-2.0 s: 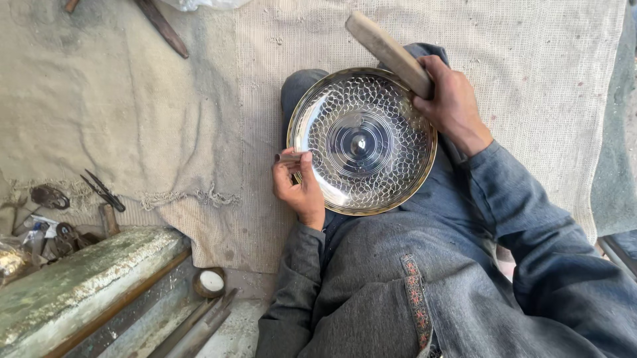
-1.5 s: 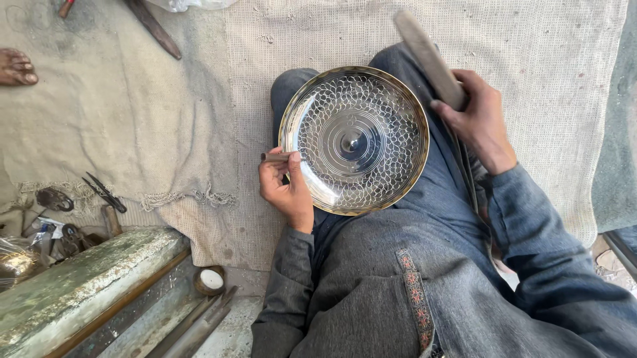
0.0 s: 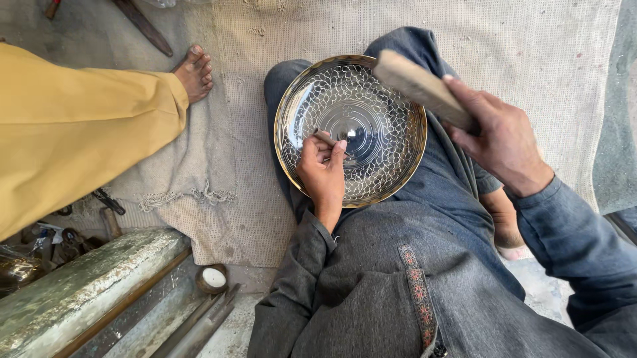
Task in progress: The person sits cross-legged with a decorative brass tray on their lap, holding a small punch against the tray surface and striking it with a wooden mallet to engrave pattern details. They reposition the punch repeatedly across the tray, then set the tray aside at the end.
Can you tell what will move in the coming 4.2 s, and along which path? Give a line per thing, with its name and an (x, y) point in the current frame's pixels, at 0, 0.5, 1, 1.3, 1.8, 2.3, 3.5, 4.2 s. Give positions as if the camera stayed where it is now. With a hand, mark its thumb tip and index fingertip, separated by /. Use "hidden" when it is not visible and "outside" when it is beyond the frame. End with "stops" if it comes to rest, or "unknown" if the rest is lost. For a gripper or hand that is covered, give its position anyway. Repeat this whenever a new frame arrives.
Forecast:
round engraved brass tray: (350, 131) (357, 131) (362, 141) (371, 148) (497, 51) outside (401, 7) (408, 68)
wooden stick mallet: (443, 101) (525, 101) (580, 163) (580, 163) (580, 163) (580, 163) (580, 163) (568, 153)
small metal punch: (329, 140) (276, 140) (285, 152) (266, 140) hidden hidden hidden hidden
folded blue jeans: hidden hidden hidden hidden outside outside (319, 52) (281, 24)
left hand: (343, 142)/(330, 136) (290, 131)/(277, 128) (301, 145)/(302, 146) (293, 132)/(292, 143) (281, 40)/(303, 44) (297, 28)/(291, 38) (327, 124)/(320, 123) (287, 123)/(286, 123)
right hand: (450, 132)/(448, 76) (507, 104)/(527, 80) (473, 122)/(484, 89) (451, 133)/(451, 126) outside/(577, 82) outside (459, 63)/(445, 53) (541, 142)/(573, 135)

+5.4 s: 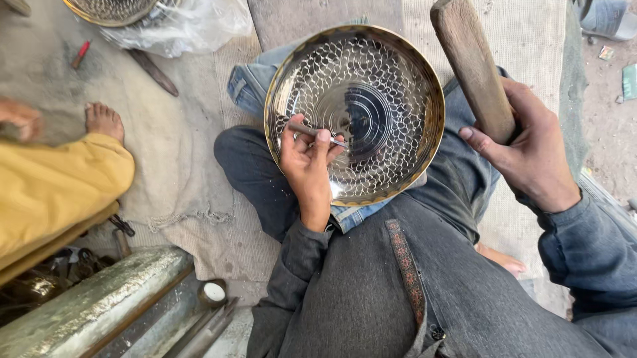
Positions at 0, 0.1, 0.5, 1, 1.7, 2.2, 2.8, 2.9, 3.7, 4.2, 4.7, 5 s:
wooden stick mallet: (480, 80) (471, 82) (475, 105) (420, 101) (432, 104) (462, 97) (450, 132) (455, 134) (459, 174) (455, 172) (463, 136) (451, 126)
small metal punch: (315, 134) (314, 134) (312, 137) (321, 130) (318, 129) (333, 118) (365, 117) (369, 121) (373, 124) (377, 140) (366, 122) (352, 115)
left hand: (323, 136)/(305, 119) (322, 135)/(307, 119) (329, 140)/(309, 123) (340, 131)/(325, 134) (339, 129)/(324, 135) (350, 129)/(338, 113) (366, 138)/(372, 107) (367, 142)/(376, 113) (366, 141)/(386, 117) (367, 149)/(392, 137) (363, 140)/(377, 111) (360, 131)/(359, 100)
right hand: (460, 135)/(482, 80) (459, 142)/(482, 87) (454, 157)/(482, 105) (435, 136)/(430, 66) (393, 114)/(344, 83) (415, 122)/(380, 75) (450, 172)/(456, 115) (451, 174)/(469, 117) (442, 197)/(482, 161) (444, 199)/(478, 167) (440, 167)/(478, 116) (435, 143)/(427, 93)

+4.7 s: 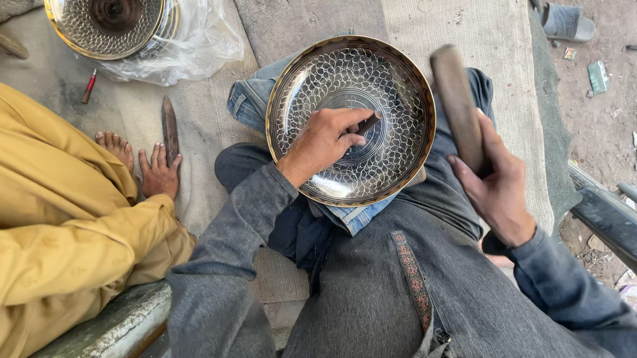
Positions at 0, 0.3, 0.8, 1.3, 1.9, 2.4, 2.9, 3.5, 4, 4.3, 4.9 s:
wooden stick mallet: (465, 124) (451, 117) (418, 85) (453, 88) (424, 85) (458, 88) (457, 96) (456, 135) (455, 174) (459, 177) (480, 156)
small metal punch: (367, 124) (353, 119) (329, 127) (326, 135) (326, 141) (330, 137) (341, 129) (370, 128) (381, 149) (375, 135) (377, 136)
left hand: (366, 142)/(377, 114) (361, 135)/(358, 105) (344, 136)/(328, 119) (342, 138)/(327, 132) (343, 141)/(320, 131) (348, 142)/(333, 136) (355, 142)/(344, 122) (371, 148)/(377, 116) (374, 159)/(394, 146) (370, 151)/(388, 126) (369, 147)/(387, 128)
right hand: (445, 160)/(476, 106) (436, 138)/(424, 91) (397, 113)/(367, 67) (410, 109)/(360, 90) (395, 122)/(354, 73) (412, 105)/(370, 86) (429, 124)/(401, 82) (457, 176)/(462, 117) (447, 204)/(472, 163) (445, 206)/(477, 163) (455, 183)/(494, 141)

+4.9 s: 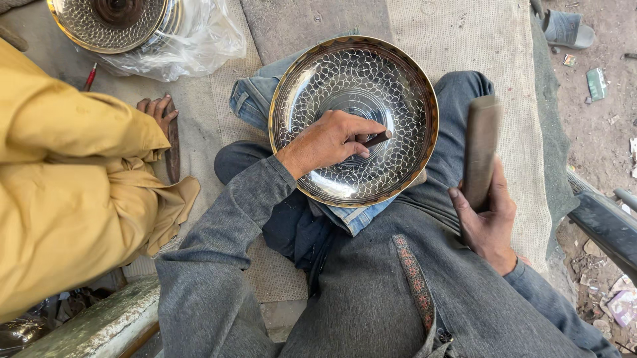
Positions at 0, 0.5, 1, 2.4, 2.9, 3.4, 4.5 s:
wooden stick mallet: (479, 161) (464, 143) (449, 122) (395, 100) (427, 103) (460, 143) (476, 152)
small metal punch: (377, 139) (373, 133) (352, 128) (311, 159) (314, 158) (268, 127) (382, 121)
left hand: (370, 150)/(388, 131) (369, 148)/(384, 124) (358, 144)/(353, 116) (332, 151)/(316, 154) (334, 151)/(320, 156) (290, 129)/(275, 118) (380, 139)/(393, 109)
right hand: (453, 187)/(493, 147) (444, 176)/(477, 127) (442, 145)/(426, 102) (366, 129)/(304, 117) (373, 138)/(344, 116) (432, 166)/(437, 149) (455, 167)/(485, 129)

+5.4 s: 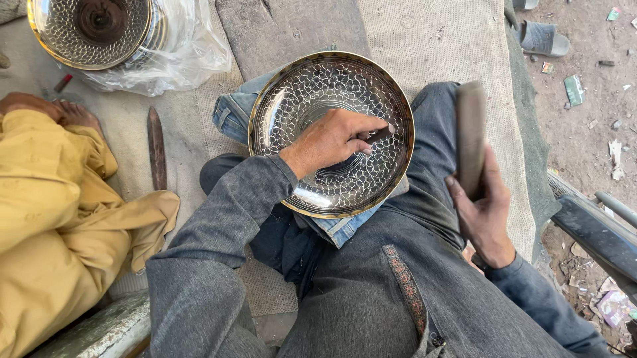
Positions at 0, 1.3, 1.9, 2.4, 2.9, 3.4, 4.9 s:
wooden stick mallet: (471, 154) (403, 80) (463, 89) (440, 87) (477, 111) (467, 146) (428, 144)
small metal punch: (378, 135) (328, 138) (331, 137) (348, 125) (357, 126) (376, 131) (268, 122)
left hand: (371, 149)/(390, 127) (346, 142)/(331, 140) (349, 141)/(332, 138) (362, 139)/(349, 113) (367, 139)/(359, 112) (378, 150)/(385, 116) (287, 127)/(271, 110)
right hand: (443, 181)/(478, 139) (388, 114)/(348, 57) (419, 108)/(369, 92) (439, 126)/(426, 59) (450, 134)/(426, 84) (455, 176)/(465, 116) (412, 184)/(424, 150)

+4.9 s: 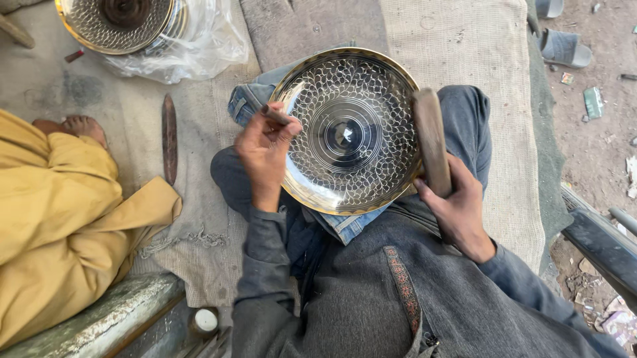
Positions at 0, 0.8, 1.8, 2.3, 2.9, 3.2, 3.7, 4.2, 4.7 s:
wooden stick mallet: (434, 149) (416, 100) (456, 113) (464, 158) (474, 164) (439, 126) (443, 106) (414, 96) (425, 92)
small metal punch: (279, 116) (310, 150) (340, 130) (371, 143) (372, 147) (354, 133) (313, 141) (309, 151) (315, 144)
left hand: (296, 122)/(283, 105) (329, 150)/(314, 152) (349, 144)/(341, 120) (364, 155)/(381, 134) (365, 157)/(382, 139) (357, 149)/(359, 124) (330, 148)/(315, 139) (330, 151)/(313, 150) (334, 151)/(320, 144)
right hand: (415, 187)/(430, 154) (409, 127)/(400, 66) (424, 140)/(403, 89) (434, 189)/(459, 144) (443, 189)/(478, 149) (433, 166)/(432, 112) (395, 123)/(356, 93) (374, 130)/(332, 88) (379, 115)/(338, 84)

